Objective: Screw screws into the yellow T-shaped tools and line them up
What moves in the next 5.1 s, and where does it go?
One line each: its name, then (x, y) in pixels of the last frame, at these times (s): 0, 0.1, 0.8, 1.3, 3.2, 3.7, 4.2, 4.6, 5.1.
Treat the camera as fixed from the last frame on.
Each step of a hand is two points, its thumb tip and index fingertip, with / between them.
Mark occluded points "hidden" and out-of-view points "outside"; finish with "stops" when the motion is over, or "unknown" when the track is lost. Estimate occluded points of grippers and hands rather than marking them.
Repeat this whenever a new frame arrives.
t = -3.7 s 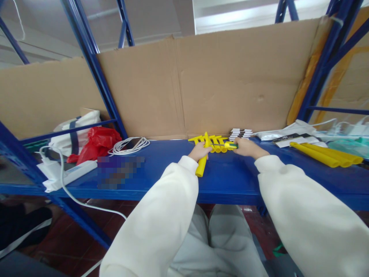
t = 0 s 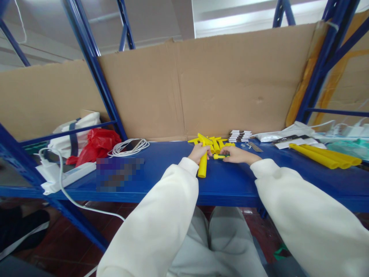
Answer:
yellow T-shaped scraper tool: (204, 158) (206, 158) (208, 159) (207, 158) (224, 154) (242, 151) (216, 150) (203, 154) (203, 156)
green and yellow screwdriver: (219, 156) (219, 157) (226, 156) stops
left hand: (210, 150)/(212, 146) (213, 150)/(215, 148) (216, 149)/(219, 146) (215, 149)/(217, 146) (233, 147)/(234, 143) (250, 143)/(251, 139) (224, 145)/(223, 139) (209, 146)/(204, 137) (206, 148)/(205, 138)
right hand: (222, 158)/(218, 156) (215, 155)/(215, 154) (214, 152)/(216, 153) (217, 150)/(218, 151) (249, 142)/(245, 141) (249, 144)/(245, 143) (246, 148)/(241, 150) (246, 149)/(240, 150) (243, 143)/(240, 143)

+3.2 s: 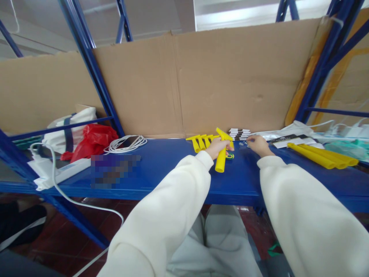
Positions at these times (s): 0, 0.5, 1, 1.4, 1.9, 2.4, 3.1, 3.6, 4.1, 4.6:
yellow T-shaped scraper tool: (222, 152) (240, 150) (214, 149) (200, 152) (200, 154) stops
green and yellow screwdriver: (227, 155) (227, 155) (227, 155) (227, 155) (227, 155) (216, 155) (226, 138) stops
left hand: (231, 145)/(232, 141) (248, 142)/(249, 138) (222, 143)/(221, 137) (207, 144)/(202, 135) (204, 146)/(203, 136) (205, 147)/(204, 138) (205, 147)/(204, 137) (209, 147)/(205, 138) (208, 147)/(205, 139) (206, 149)/(205, 138)
right hand: (248, 140)/(244, 140) (247, 143)/(243, 141) (244, 146)/(239, 149) (244, 148)/(238, 149) (241, 142)/(238, 141) (221, 158)/(219, 155) (232, 143)/(228, 137) (230, 145)/(227, 140) stops

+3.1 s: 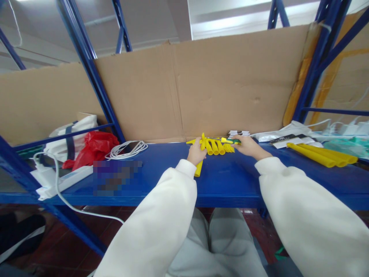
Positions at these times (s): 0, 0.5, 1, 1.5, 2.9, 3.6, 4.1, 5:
green and yellow screwdriver: (226, 141) (225, 142) (225, 142) (225, 142) (226, 146) stops
right hand: (232, 144)/(228, 139) (230, 147)/(227, 142) (230, 147)/(227, 141) (230, 146)/(227, 142) (232, 151)/(230, 147) (231, 153)/(229, 149) (231, 153)/(229, 149) (229, 153)/(227, 151)

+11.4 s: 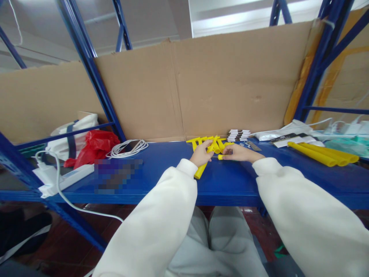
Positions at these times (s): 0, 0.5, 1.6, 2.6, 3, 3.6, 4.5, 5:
yellow T-shaped scraper tool: (205, 160) (208, 160) (206, 160) (216, 160) (220, 154) (226, 145) (216, 145) (218, 145)
left hand: (214, 153)/(215, 140) (218, 154)/(219, 141) (215, 154)/(215, 140) (227, 152)/(227, 139) unknown
right hand: (220, 157)/(224, 157) (218, 145)/(221, 146) (235, 141)/(235, 142) (252, 141)/(249, 143) (254, 137)/(252, 137) (247, 143)/(243, 144) (245, 150)/(236, 148) (245, 146)/(238, 142)

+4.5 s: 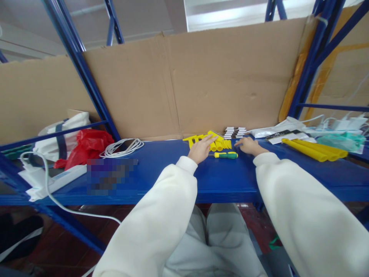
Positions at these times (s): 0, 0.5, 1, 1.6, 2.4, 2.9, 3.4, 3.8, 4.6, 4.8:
thin metal scraper blade: hidden (220, 138) (221, 143) (219, 139) (250, 141) stops
left hand: (207, 146)/(217, 137) (208, 148)/(219, 140) (208, 152)/(220, 147) (206, 150)/(218, 142) (205, 150)/(218, 144) (205, 150)/(217, 143) (206, 151)/(218, 144) (208, 151)/(221, 145) (212, 152)/(223, 147) (212, 152)/(222, 148)
right hand: (241, 147)/(232, 146) (241, 144)/(234, 140) (234, 140)/(231, 141) (226, 142)/(226, 144) (253, 140)/(249, 139) (249, 142)/(249, 140) (246, 141)/(251, 140) (231, 139)/(227, 130) (223, 143)/(214, 138) (223, 144)/(213, 138)

